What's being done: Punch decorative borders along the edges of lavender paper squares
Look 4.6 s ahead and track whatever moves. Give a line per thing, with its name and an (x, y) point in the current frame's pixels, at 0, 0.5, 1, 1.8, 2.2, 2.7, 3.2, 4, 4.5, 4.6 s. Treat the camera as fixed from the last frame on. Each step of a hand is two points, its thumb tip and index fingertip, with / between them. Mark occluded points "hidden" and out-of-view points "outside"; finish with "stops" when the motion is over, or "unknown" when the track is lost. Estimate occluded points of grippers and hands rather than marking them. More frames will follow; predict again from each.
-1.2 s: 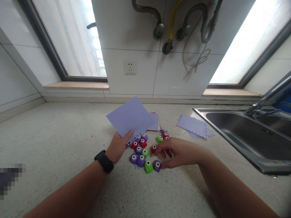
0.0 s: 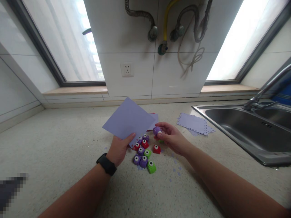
lavender paper sheet: (129, 120) (132, 122) (134, 122) (135, 123) (137, 124) stops
purple craft punch: (157, 131) (153, 135) (154, 135) (152, 136) (151, 137) stops
left hand: (136, 133)/(132, 125) (138, 136)/(135, 127) (140, 136)/(137, 126) (141, 139)/(139, 128) (141, 139)/(139, 129) (141, 139)/(139, 129) (141, 139)/(139, 129) (141, 138)/(139, 128) (142, 140)/(141, 130) (142, 140)/(141, 130)
right hand: (157, 135)/(157, 128) (153, 140)/(153, 133) (152, 140)/(154, 134) (151, 141)/(150, 136) (151, 142)/(150, 138) (151, 142)/(149, 138) (151, 142)/(150, 139) (151, 144)/(149, 138) stops

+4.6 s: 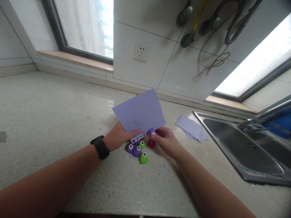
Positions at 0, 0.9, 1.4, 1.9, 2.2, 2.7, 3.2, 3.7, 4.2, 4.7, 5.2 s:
lavender paper sheet: (140, 114) (139, 114) (139, 114) (137, 114) (138, 112) (136, 109) (134, 107) stops
purple craft punch: (151, 131) (151, 132) (152, 132) (151, 131) (156, 130) (158, 130) (159, 137) (160, 151) (156, 154) stops
left hand: (142, 131)/(142, 120) (143, 132)/(143, 121) (143, 132)/(143, 122) (143, 131)/(143, 122) (142, 129)/(141, 120) (138, 123)/(137, 118) (135, 121)/(137, 116) (136, 121)/(136, 113) (135, 120)/(136, 111) stops
right hand: (150, 137)/(148, 130) (150, 136)/(149, 131) (150, 135)/(150, 132) (149, 135)/(148, 130) (155, 132)/(155, 131) (157, 130)/(156, 131) (158, 139)/(156, 140) (160, 158)/(157, 153) (156, 157)/(154, 154) (160, 141)/(159, 145) (158, 161)/(148, 146)

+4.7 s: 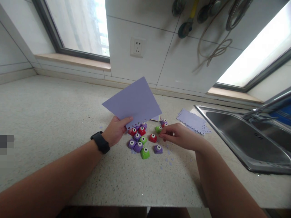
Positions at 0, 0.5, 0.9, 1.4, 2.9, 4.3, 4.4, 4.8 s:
lavender paper sheet: (133, 102) (133, 103) (133, 102) (133, 103) (134, 103) (131, 109) (130, 110) (130, 114)
purple craft punch: (158, 149) (157, 149) (156, 143) (159, 138) hidden (163, 133) stops
green craft punch: (144, 140) (144, 140) (144, 140) (144, 140) (144, 140) (171, 115) (170, 115) (170, 119)
red craft punch: (153, 138) (153, 138) (155, 135) (157, 131) hidden (162, 128) stops
left hand: (134, 116)/(133, 106) (134, 117)/(133, 108) (134, 116)/(133, 106) (135, 117)/(134, 106) (135, 117)/(134, 106) (137, 119)/(135, 116) (137, 118)/(134, 114) (136, 119)/(132, 115)
right hand: (161, 136)/(160, 140) (160, 155)/(149, 142) (160, 146)/(153, 140) (160, 142)/(157, 138) (150, 141)/(146, 139) (169, 120)/(173, 114) (167, 122)/(172, 112) (164, 126)/(170, 117)

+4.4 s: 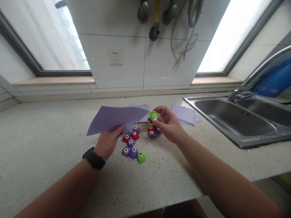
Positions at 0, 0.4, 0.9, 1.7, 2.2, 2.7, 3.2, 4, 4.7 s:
lavender paper sheet: (118, 119) (119, 122) (120, 126) (120, 130) (119, 131) (118, 133) (118, 133) (123, 124) (126, 123)
green craft punch: (153, 116) (153, 120) (156, 119) (155, 119) (155, 120) (154, 121) (154, 122) (154, 119) (153, 119)
left hand: (125, 125)/(123, 122) (125, 126)/(121, 123) (124, 127)/(122, 125) (124, 129)/(123, 125) (124, 131)/(123, 125) (123, 131)/(123, 125) (123, 130)/(124, 126) (126, 128)/(123, 125) (127, 129)/(125, 125)
right hand: (153, 123)/(156, 112) (152, 127)/(154, 117) (153, 126)/(157, 115) (153, 128)/(155, 114) (153, 128)/(155, 115) (153, 129)/(154, 117) (152, 129)/(153, 118) (151, 127)/(154, 115) (149, 126)/(154, 116)

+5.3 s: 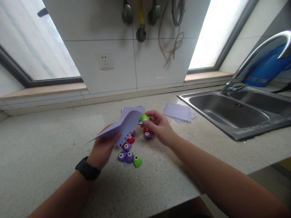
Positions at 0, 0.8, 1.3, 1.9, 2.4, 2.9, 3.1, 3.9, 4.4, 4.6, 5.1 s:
lavender paper sheet: (120, 128) (121, 130) (123, 132) (122, 134) (123, 134) (123, 133) stops
right hand: (142, 123)/(145, 116) (145, 120)/(148, 115) (143, 125)/(143, 117) (142, 129)/(141, 117) (141, 131)/(141, 121) (142, 122)/(142, 124) stops

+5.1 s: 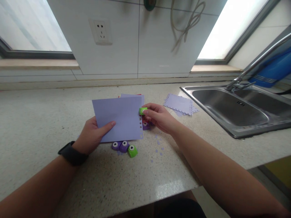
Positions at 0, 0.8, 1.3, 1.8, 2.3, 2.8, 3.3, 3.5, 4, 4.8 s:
right hand: (142, 111)/(142, 110) (141, 112)/(141, 112) (142, 112)/(143, 111) (143, 111)/(142, 111) (142, 112)/(141, 111) (142, 112)/(141, 111) (142, 113)/(141, 112) (141, 113)/(141, 112) (140, 113)/(140, 113) (140, 117)/(141, 115)

